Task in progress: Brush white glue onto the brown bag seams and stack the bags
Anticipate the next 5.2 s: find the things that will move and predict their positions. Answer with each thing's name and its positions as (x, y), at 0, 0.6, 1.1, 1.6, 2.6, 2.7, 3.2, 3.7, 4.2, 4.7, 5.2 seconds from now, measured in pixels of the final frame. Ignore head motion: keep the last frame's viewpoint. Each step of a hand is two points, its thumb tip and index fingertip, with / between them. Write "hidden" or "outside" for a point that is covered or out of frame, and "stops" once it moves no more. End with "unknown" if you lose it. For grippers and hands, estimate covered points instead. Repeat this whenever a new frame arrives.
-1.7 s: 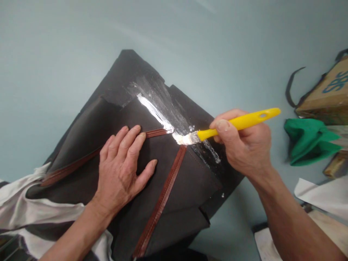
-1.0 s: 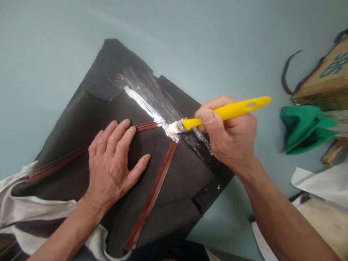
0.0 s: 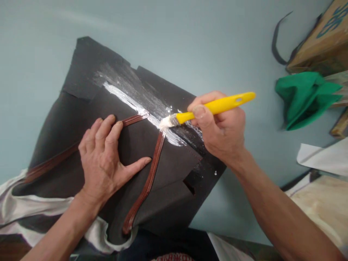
yellow-handled glue brush: (208, 109) (239, 133) (244, 144) (260, 159) (285, 169) (294, 175) (285, 179) (303, 195) (272, 163) (277, 159) (262, 151)
brown bag with red trim and white lining: (103, 181) (105, 181) (105, 184) (108, 180) (96, 178) (96, 180) (95, 180) (92, 194) (100, 188) (99, 187) (97, 184)
left hand: (147, 157)/(120, 117) (146, 156)/(123, 116) (147, 158)/(123, 118) (147, 156)/(125, 116) (143, 153)/(120, 117) (142, 153)/(120, 117) (138, 148)/(120, 120) (184, 170)/(174, 154) (183, 167)/(171, 158) (175, 164)/(172, 160) (176, 167)/(173, 174)
right hand: (195, 105)/(190, 119) (220, 127)/(213, 140) (233, 137)/(223, 147) (249, 151)/(233, 162) (281, 158)/(261, 169) (297, 162)/(269, 169) (300, 171)/(261, 171) outside/(277, 178) (306, 155)/(253, 150) (319, 152)/(259, 149) (279, 136)/(235, 146)

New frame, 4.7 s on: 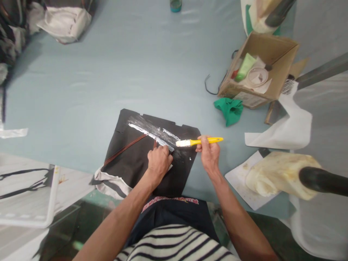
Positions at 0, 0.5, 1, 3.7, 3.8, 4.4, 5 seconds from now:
yellow-handled glue brush: (200, 141) (187, 139) (183, 139) (166, 176) (174, 169) (182, 157) (157, 120)
brown bag with red trim and white lining: (136, 165) (135, 164) (133, 165) (120, 171) (128, 171) (133, 167) (129, 164)
right hand: (204, 135)/(198, 139) (184, 132)/(183, 139) (179, 133)/(181, 140) (150, 172)/(161, 174) (155, 165)/(165, 167) (162, 159)/(175, 159) (150, 121)/(158, 123)

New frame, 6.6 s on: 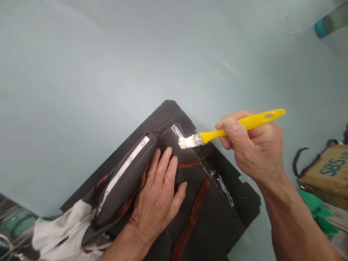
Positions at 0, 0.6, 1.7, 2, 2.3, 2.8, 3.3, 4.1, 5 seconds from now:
yellow-handled glue brush: (232, 129) (229, 116) (240, 153) (246, 164) (247, 164) (241, 164) (240, 167) (271, 203) (317, 253)
brown bag with red trim and white lining: (144, 217) (146, 223) (141, 228) (141, 232) (142, 232) (142, 237) (144, 239) (142, 238) (146, 231)
left hand: (181, 179)/(176, 158) (182, 180)/(176, 157) (181, 179)/(177, 158) (182, 179)/(180, 158) (182, 180)/(183, 159) (183, 181)/(186, 158) (185, 181)/(186, 159) (189, 183)/(183, 158) (189, 184)/(184, 154)
right hand: (220, 111)/(214, 131) (215, 111)/(207, 127) (220, 143)/(217, 156) (225, 158)/(218, 163) (230, 163)/(221, 168) (228, 165)/(219, 167) (228, 167)/(217, 170) (255, 197)/(242, 197) (292, 233)/(276, 233)

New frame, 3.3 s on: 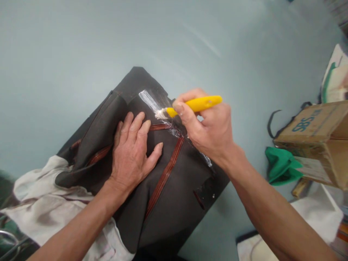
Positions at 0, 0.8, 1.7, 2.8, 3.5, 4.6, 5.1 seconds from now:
yellow-handled glue brush: (189, 107) (218, 136) (254, 169) (268, 176) (296, 177) (229, 162) (255, 153)
brown bag with red trim and white lining: (115, 185) (116, 187) (120, 182) (124, 175) (122, 180) (122, 179) (124, 179)
left hand: (159, 143)/(154, 120) (164, 147)/(153, 121) (165, 148)/(154, 119) (166, 147)/(150, 118) (165, 148)/(152, 119) stops
right hand: (177, 107)/(173, 116) (203, 131)/(199, 140) (235, 158)/(228, 165) (258, 169)/(243, 171) (292, 164)/(265, 167) (243, 160)/(229, 157) (261, 147)/(244, 147)

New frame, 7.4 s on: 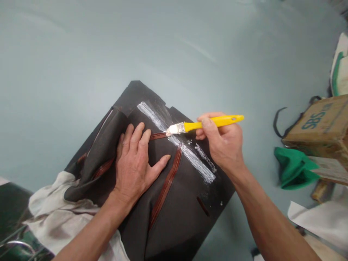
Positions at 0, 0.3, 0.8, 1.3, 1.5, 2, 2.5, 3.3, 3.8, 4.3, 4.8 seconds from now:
yellow-handled glue brush: (206, 124) (204, 128) (210, 114) (191, 117) (182, 99) (179, 89) (269, 84) (206, 237) (196, 235) hidden hidden
brown bag with red trim and white lining: (125, 196) (124, 196) (124, 195) (122, 193) (122, 193) (122, 192) (116, 197) (123, 219) (111, 207) (40, 242) hidden
left hand: (166, 154)/(154, 127) (165, 154)/(153, 128) (164, 154)/(152, 129) (163, 153)/(150, 132) (163, 153)/(150, 132) (161, 153)/(150, 133) (158, 153)/(150, 133) (153, 153)/(159, 141) (99, 147)/(94, 136) outside unknown
right hand: (205, 119)/(201, 125) (201, 121)/(198, 127) (195, 109)/(191, 119) (184, 109)/(180, 115) (176, 97)/(174, 104) (167, 80)/(167, 90) (270, 67)/(260, 79) (167, 234)/(178, 223) (159, 223)/(171, 219) unknown

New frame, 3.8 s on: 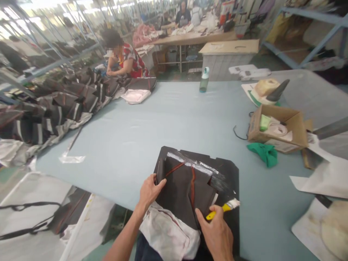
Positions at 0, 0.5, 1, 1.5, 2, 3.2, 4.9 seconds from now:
yellow-handled glue brush: (223, 210) (196, 173) (160, 123) (135, 113) (146, 124) (101, 78) (150, 85)
brown bag with red trim and white lining: (177, 207) (169, 188) (116, 144) (109, 128) (125, 138) (54, 51) (134, 92)
left hand: (163, 179)/(158, 178) (138, 185)/(144, 183) (82, 129)/(94, 133) (93, 112)/(100, 117) (114, 136)/(116, 138) (27, 53)/(28, 57) (123, 88)/(123, 89)

